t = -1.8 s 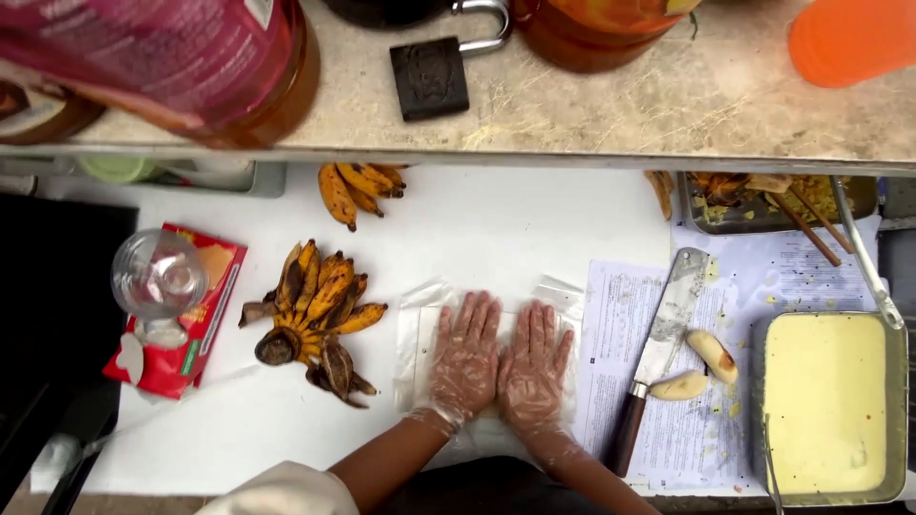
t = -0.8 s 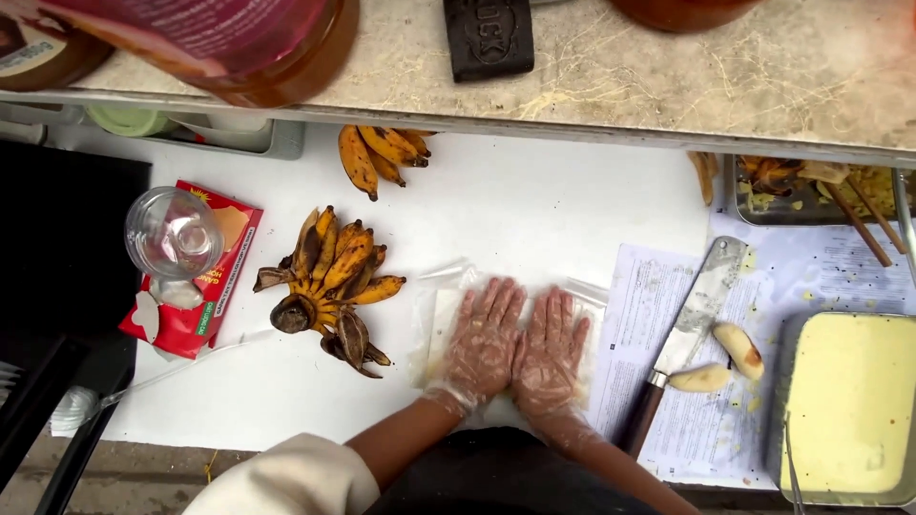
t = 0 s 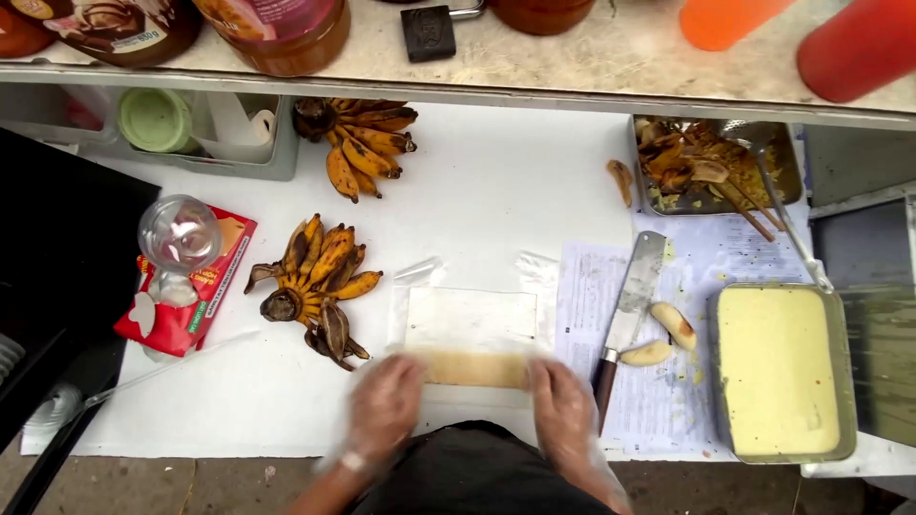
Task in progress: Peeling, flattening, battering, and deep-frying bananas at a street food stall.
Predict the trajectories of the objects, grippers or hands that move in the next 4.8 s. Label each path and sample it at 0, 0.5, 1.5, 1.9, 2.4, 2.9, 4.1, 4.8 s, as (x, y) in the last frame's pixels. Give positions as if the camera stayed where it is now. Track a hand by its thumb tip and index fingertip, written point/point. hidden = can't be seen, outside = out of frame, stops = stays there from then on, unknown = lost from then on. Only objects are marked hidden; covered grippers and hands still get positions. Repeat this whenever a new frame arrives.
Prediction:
large knife with dark handle: (625, 318) (625, 318) (625, 318) (625, 318) (625, 318) (625, 318) (625, 318) (528, 356)
clear plastic bag: (475, 318) (475, 318) (480, 339) (497, 342) (515, 332) (512, 325) (499, 330) (493, 333)
translucent cutting board: (472, 332) (479, 330) (572, 209) stops
flattened banana strip: (469, 369) (469, 369) (483, 387) (497, 373) (493, 343) stops
left hand: (416, 371)/(429, 374) (376, 365)/(399, 392) (474, 337)/(469, 322) (494, 324)/(477, 305) (493, 319)/(478, 319) (470, 312)/(460, 314) (439, 371)/(424, 345) (457, 345)/(442, 324)
right hand: (532, 367)/(526, 367) (556, 362)/(535, 370) (475, 323)/(478, 331) (517, 323)/(519, 333) (554, 317)/(554, 333) (520, 334)/(527, 299) (599, 442)/(659, 422) (549, 442)/(557, 414)

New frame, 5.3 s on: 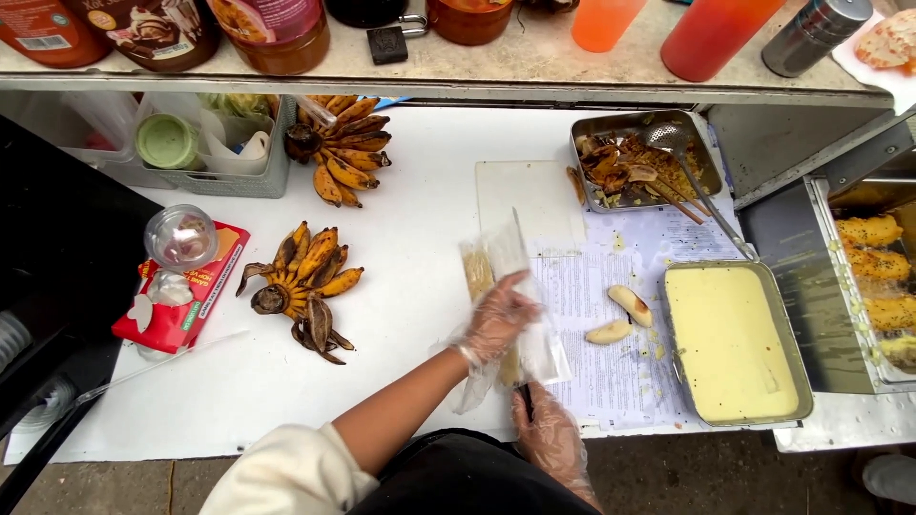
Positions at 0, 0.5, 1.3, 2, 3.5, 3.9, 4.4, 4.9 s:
large knife with dark handle: (515, 351) (512, 371) (500, 356) (503, 349) (774, 371) (744, 378) (746, 377) (756, 368)
clear plastic bag: (508, 308) (523, 309) (498, 316) (487, 335) (451, 310) stops
flattened banana strip: (492, 312) (500, 336) (485, 321) (491, 321) (732, 341) (713, 321) (713, 332) (718, 328)
left hand: (540, 308)/(532, 269) (520, 303)/(502, 259) (463, 297)/(452, 289) (433, 316)/(432, 317) (812, 330)/(814, 300) (829, 332)/(779, 290) (806, 334)/(753, 290) (823, 342)/(770, 291)
right hand: (516, 398)/(528, 370) (567, 351)/(569, 359) (493, 404)/(509, 379) (489, 414)/(512, 369) (797, 458)/(796, 420) (765, 442)/(760, 406) (774, 450)/(765, 416) (789, 459)/(788, 427)

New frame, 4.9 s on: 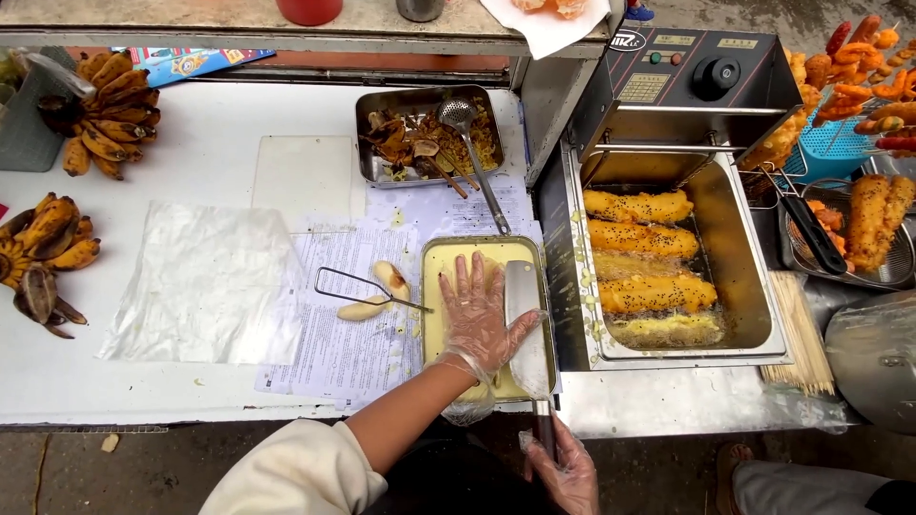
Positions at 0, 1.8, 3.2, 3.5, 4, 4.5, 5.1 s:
large knife with dark handle: (530, 351) (109, 303) outside outside outside outside (10, 188)
flattened banana strip: (484, 308) (459, 316) stops
peeled banana with brown bruise: (391, 279) (166, 277) (82, 225) (70, 241) (56, 244) (10, 241) (33, 257)
left hand: (536, 315)/(500, 264) (193, 304)/(217, 242) (92, 261)/(130, 219) (87, 248)/(135, 217) (74, 238)/(136, 219) (51, 235)/(113, 226) (77, 236)/(138, 233)
right hand: (529, 445)/(548, 412) (248, 395)/(257, 394) (146, 309)/(170, 238) (136, 322)/(160, 245) (151, 341)/(175, 267) (132, 341)/(145, 273) (183, 284)/(204, 232)

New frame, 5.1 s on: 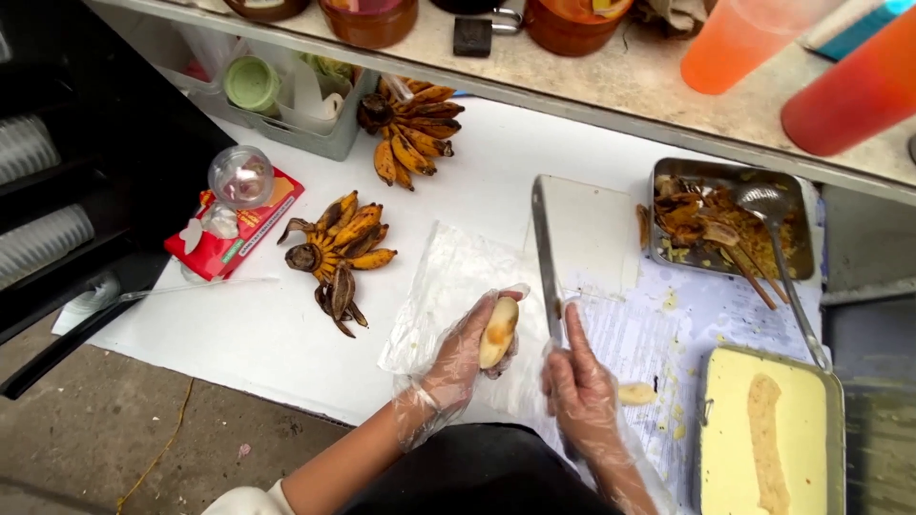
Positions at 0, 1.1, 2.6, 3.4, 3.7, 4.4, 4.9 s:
large knife with dark handle: (551, 286) (629, 360) (617, 343) stops
clear plastic bag: (455, 303) (455, 303) (455, 303) (483, 345) (484, 337) (490, 327) (489, 321)
peeled banana with brown bruise: (498, 330) (467, 253) (481, 384) (473, 397) (473, 397) (482, 362) (482, 357)
left hand: (492, 295)/(525, 296) (463, 273)/(463, 222) (481, 391)/(485, 375) (412, 356)/(410, 353) (461, 402)/(471, 376) (425, 317)/(410, 335) (417, 326)/(408, 329)
right hand: (554, 359)/(577, 307) (607, 406)/(655, 385) (494, 464)/(496, 405) (536, 408)/(531, 428) (546, 362)/(555, 370) (539, 378)/(541, 376) (535, 372)/(541, 391)

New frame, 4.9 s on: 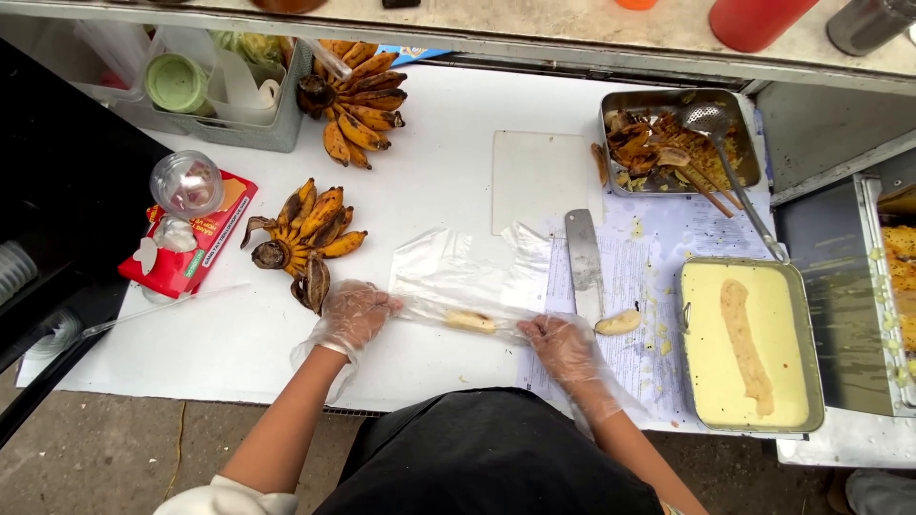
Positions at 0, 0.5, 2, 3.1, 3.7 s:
translucent cutting board: (545, 182) (545, 182) (462, 293) (470, 304) (468, 305)
left hand: (399, 305)/(391, 311) (399, 320)/(385, 332) (427, 248)/(411, 226) (467, 287)/(466, 250) (479, 291)/(478, 263)
right hand: (522, 323)/(532, 341) (546, 327)/(570, 330) (509, 263)/(529, 240) (487, 287)/(498, 253) (477, 289)/(486, 252)

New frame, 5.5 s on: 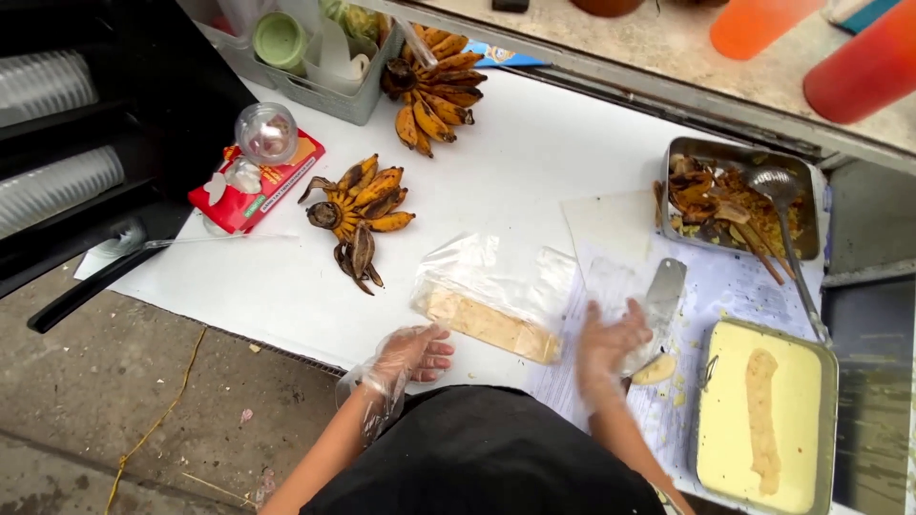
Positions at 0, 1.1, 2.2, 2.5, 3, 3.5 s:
large knife with dark handle: (655, 318) (655, 318) (640, 408) (533, 338) (505, 329) (512, 368)
clear plastic bag: (494, 300) (529, 304) (478, 311) (478, 310) (496, 305) (542, 306)
peeled banana with brown bruise: (490, 323) (497, 316) (479, 314) (479, 314) (478, 295) (509, 338)
left hand: (443, 326)/(449, 339) (477, 290)/(473, 299) (423, 318)/(407, 298) (426, 314)/(417, 300) (487, 293)/(475, 262) (533, 297)/(530, 256)
right hand: (580, 326)/(593, 304) (558, 306)/(568, 293) (606, 488)/(637, 486) (541, 433)/(542, 418) (510, 416)/(531, 379) (540, 394)/(553, 374)

